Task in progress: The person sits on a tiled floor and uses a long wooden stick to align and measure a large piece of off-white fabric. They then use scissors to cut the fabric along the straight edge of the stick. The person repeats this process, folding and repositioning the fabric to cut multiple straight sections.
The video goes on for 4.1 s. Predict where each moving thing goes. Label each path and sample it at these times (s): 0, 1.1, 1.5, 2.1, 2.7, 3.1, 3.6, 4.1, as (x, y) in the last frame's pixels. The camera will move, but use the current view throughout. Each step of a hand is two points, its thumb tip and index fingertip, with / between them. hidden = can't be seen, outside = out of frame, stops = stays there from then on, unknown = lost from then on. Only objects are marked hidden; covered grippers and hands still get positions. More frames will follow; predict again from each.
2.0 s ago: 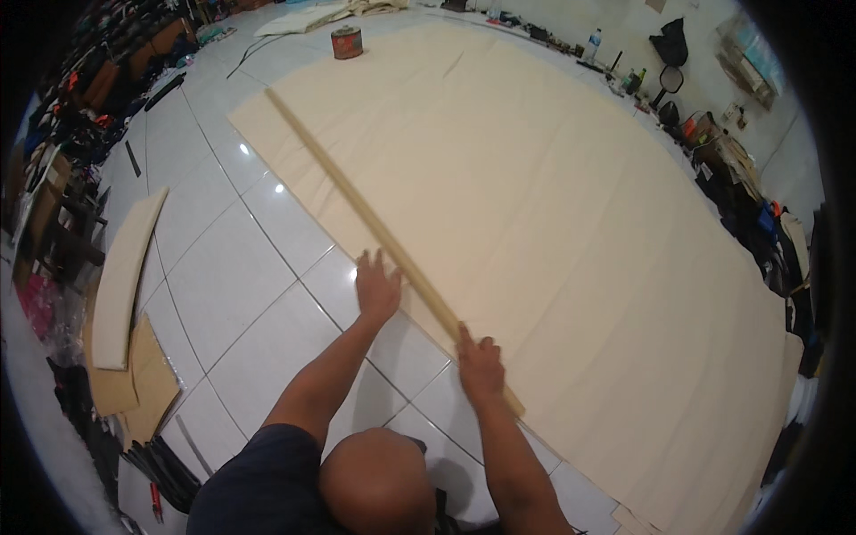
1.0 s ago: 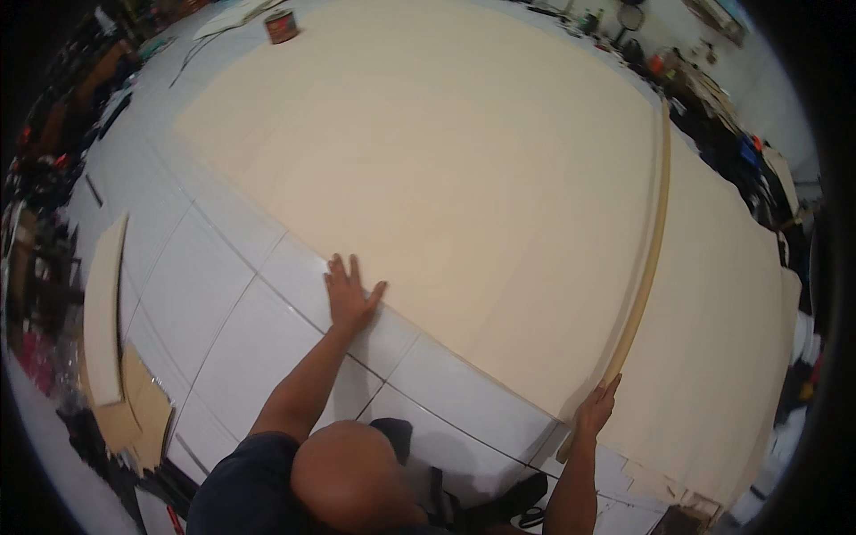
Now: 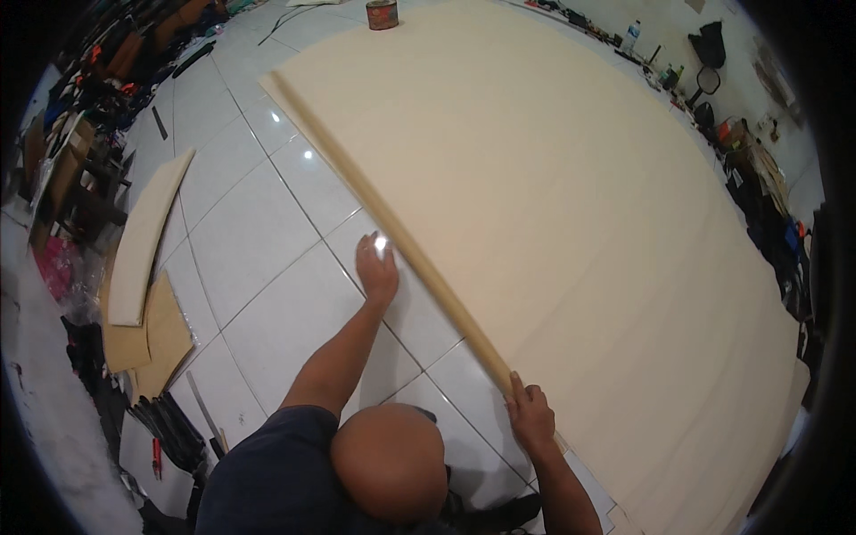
long wooden stick: (407, 247) (513, 199) (672, 303) (635, 200) (573, 118) (584, 82) (575, 74) (545, 130)
left hand: (392, 245)/(376, 234) (459, 251)/(436, 217) (458, 257)/(435, 222) (529, 205)/(507, 175) (533, 221)/(512, 194) (530, 233)/(508, 206) (531, 238)/(509, 212) (530, 229)/(513, 203)
right hand: (510, 398)/(516, 372) (538, 331)/(549, 308) (626, 401)/(644, 391) (632, 321)/(644, 304) (629, 215)/(631, 199) (627, 154)/(628, 142) (609, 127)/(611, 117) (620, 245)/(620, 222)

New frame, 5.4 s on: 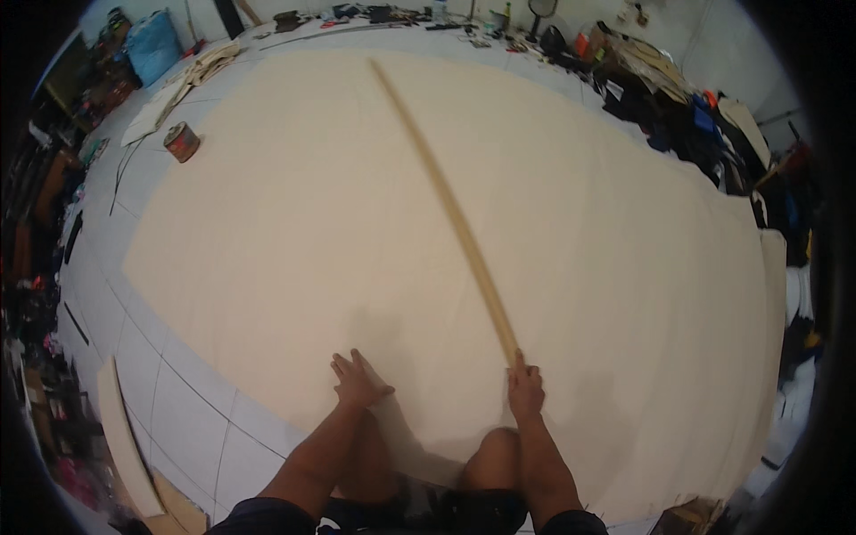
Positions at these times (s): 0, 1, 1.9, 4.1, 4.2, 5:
long wooden stick: (461, 230) (634, 315) (262, 292) (304, 265) (309, 271) (393, 292)
left hand: (394, 395)/(351, 354) (242, 450)/(232, 445) (221, 432)/(206, 435) (186, 375)/(176, 374) (186, 375)/(176, 374) (296, 367)/(280, 345)
right hand: (511, 377)/(521, 355) (586, 455)/(609, 436) (273, 352)/(295, 333) (295, 245)/(311, 239) (301, 251)/(317, 245) (377, 301)/(401, 278)

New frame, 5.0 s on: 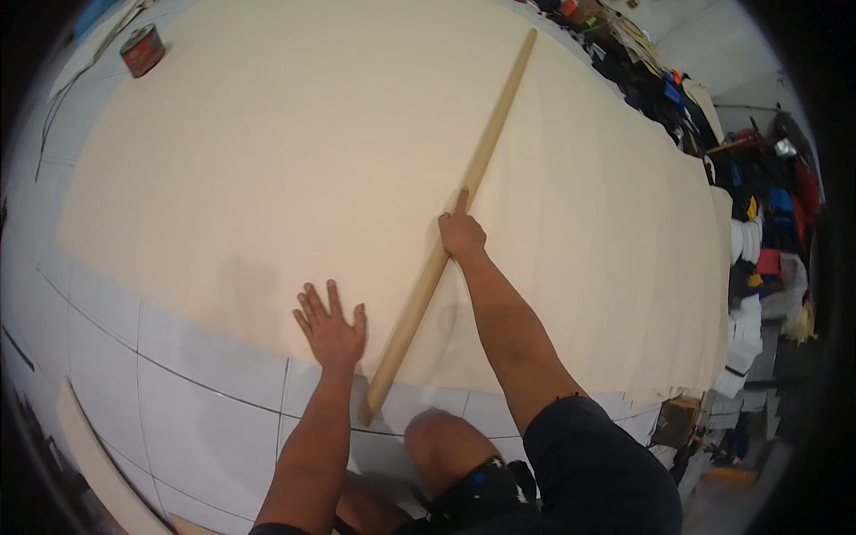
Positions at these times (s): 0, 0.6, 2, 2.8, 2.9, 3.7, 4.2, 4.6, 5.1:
long wooden stick: (464, 201) (566, 245) (578, 234) (618, 281) (610, 278) (446, 412) (424, 433) (465, 442) (465, 442)
left hand: (358, 306)/(329, 280) (329, 301)/(307, 276) (496, 372)/(477, 349) (500, 379)/(486, 356) (500, 381)/(485, 359) (461, 408)/(436, 410) (374, 403)/(337, 406) (462, 353)/(439, 329) (459, 357)/(439, 333)
right hand: (446, 212)/(470, 187) (552, 261)/(567, 239) (541, 223)/(542, 200) (614, 291)/(622, 280) (603, 300)/(613, 284) (516, 413)/(513, 397) (574, 367)/(580, 352) (572, 391)/(575, 382) (570, 393)/(573, 388)

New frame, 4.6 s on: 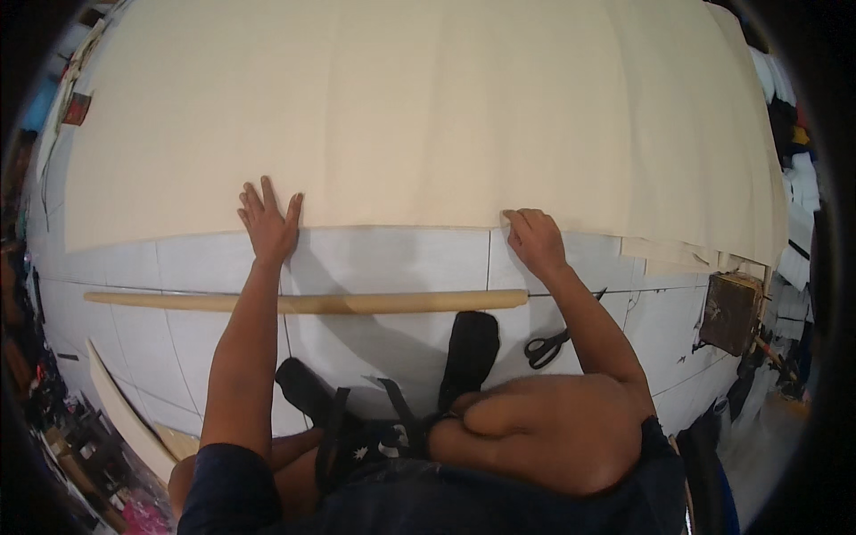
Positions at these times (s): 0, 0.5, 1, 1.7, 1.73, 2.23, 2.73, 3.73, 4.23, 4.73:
long wooden stick: (297, 304) (297, 304) (297, 304) (219, 310) (218, 309) (148, 297) (143, 328) (143, 310) stops
black scissors: (556, 341) (556, 341) (556, 341) (556, 341) (556, 341) (570, 323) (582, 307) (567, 335) (504, 297) (502, 267)
left hand: (297, 199)/(261, 180) (298, 205)/(261, 184) (302, 208)/(264, 187) (252, 281)/(217, 306) (253, 280)/(218, 304) (227, 274)/(210, 289) (192, 315)/(179, 322) (464, 240)/(474, 217) (465, 238)/(474, 227) (475, 236)/(481, 219)
right hand: (513, 239)/(508, 222) (513, 242)/(511, 233) (438, 250)/(440, 208) (472, 313)/(480, 291) (468, 310)/(476, 288) (378, 275)/(368, 265) (572, 340)/(585, 335) (523, 360)/(536, 364) (474, 386)/(474, 390) (488, 308)/(480, 319)

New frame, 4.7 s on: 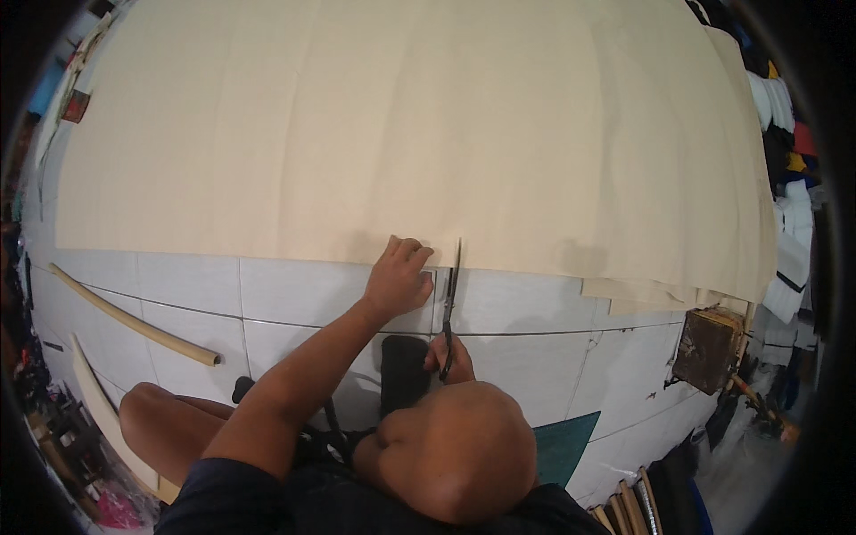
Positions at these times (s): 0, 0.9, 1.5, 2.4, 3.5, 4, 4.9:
black scissors: (449, 302) (435, 294) (439, 268) (442, 242) (446, 184) (442, 153) (442, 125)
left hand: (422, 271)/(429, 255) (427, 268)/(427, 266) (427, 268)/(429, 264) (414, 273)/(421, 258) (409, 293)/(421, 258) (409, 302)/(421, 259) (434, 297)/(439, 247)
right hand: (436, 341)/(429, 350) (422, 329)/(425, 343) (423, 304)/(424, 316) (422, 268)/(425, 287) (424, 200)/(433, 231) (422, 168)/(429, 202) (427, 134)/(429, 167)

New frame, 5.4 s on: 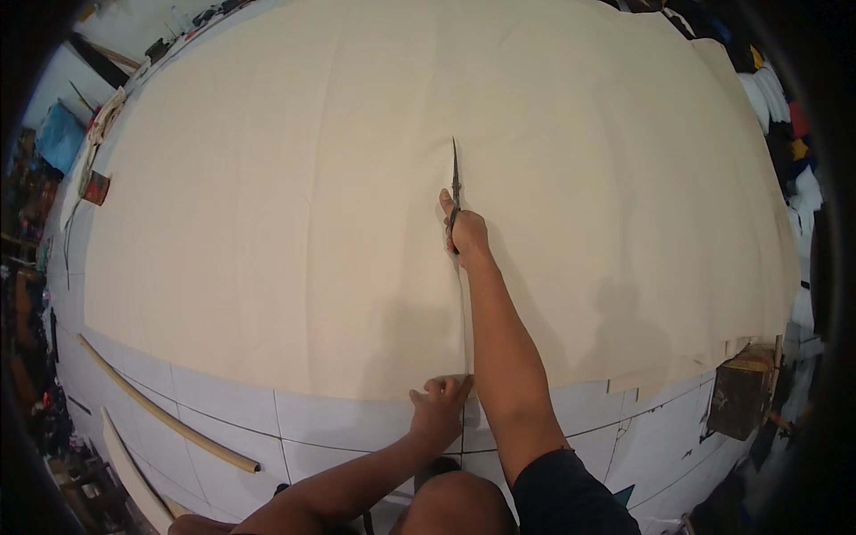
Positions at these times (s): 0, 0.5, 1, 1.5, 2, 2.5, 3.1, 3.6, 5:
black scissors: (456, 187) (452, 145) (450, 126) (459, 127) (456, 134) (452, 127) (447, 80) (446, 54) (440, 30)
left hand: (452, 420)/(460, 385) (451, 415)/(467, 381) (448, 414)/(468, 381) (467, 251)/(440, 206) (464, 218)/(429, 185) (464, 244)/(431, 210) (464, 249)/(434, 216) (467, 256)/(435, 223) (424, 75)/(407, 65)
right hand: (438, 196)/(446, 228) (438, 147)/(443, 182) (437, 127)/(445, 154) (442, 134)/(453, 161) (444, 147)/(450, 170) (444, 138)/(451, 163) (436, 89)/(441, 117) (435, 60)/(442, 78) (433, 34)/(438, 50)

